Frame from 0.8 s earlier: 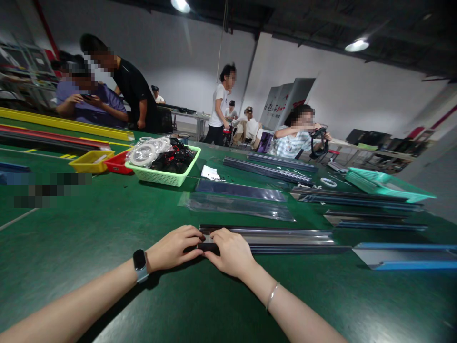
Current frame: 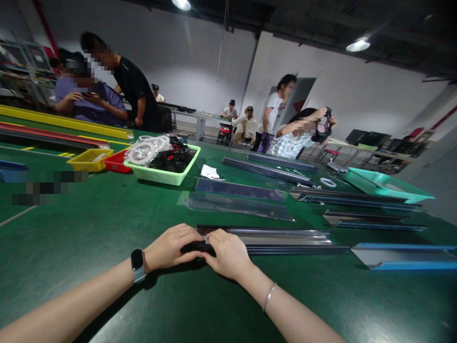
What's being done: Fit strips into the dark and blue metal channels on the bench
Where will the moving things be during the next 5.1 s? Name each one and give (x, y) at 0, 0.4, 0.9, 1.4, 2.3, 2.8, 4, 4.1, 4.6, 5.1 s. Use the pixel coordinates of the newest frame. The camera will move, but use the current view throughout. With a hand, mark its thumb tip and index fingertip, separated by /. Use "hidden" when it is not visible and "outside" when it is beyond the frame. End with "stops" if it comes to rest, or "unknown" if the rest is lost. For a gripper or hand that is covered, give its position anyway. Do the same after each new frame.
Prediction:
dark metal channel: (267, 240) (263, 241) (262, 241) (261, 241) (259, 230) (258, 228) (266, 227) (266, 227) (264, 228) (260, 227)
black flexible strip: (199, 247) (199, 250) (200, 245) (200, 246) (204, 235) (208, 233) (207, 231) stops
left hand: (199, 254)/(205, 243) (200, 256)/(201, 252) (198, 250)/(200, 247) (198, 249)/(200, 246) (202, 238)/(206, 232) (210, 238)/(204, 235) (212, 234)/(210, 231) stops
right hand: (201, 255)/(206, 244) (201, 260)/(201, 247) (201, 252)/(205, 245) (201, 254)/(205, 241) (204, 243)/(205, 231) (204, 240)/(209, 230) (209, 238)/(212, 230) stops

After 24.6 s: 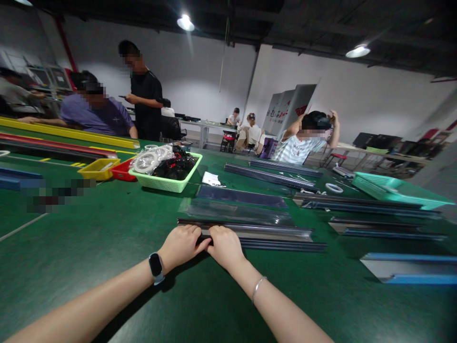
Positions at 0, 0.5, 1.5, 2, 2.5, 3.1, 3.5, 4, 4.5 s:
left hand: (208, 239)/(199, 239) (207, 240)/(199, 239) (207, 240)/(200, 238) (208, 240)/(200, 238) (207, 240)/(200, 240) (207, 241)/(205, 236) (206, 240)/(205, 236) (207, 240)/(206, 227) (207, 239)/(205, 234)
right hand: (211, 242)/(212, 238) (209, 244)/(212, 238) (209, 243)/(208, 234) (208, 244)/(209, 239) (208, 244)/(211, 240) (207, 244)/(208, 237) (207, 244)/(207, 233) (207, 243)/(208, 226) (207, 244)/(208, 228)

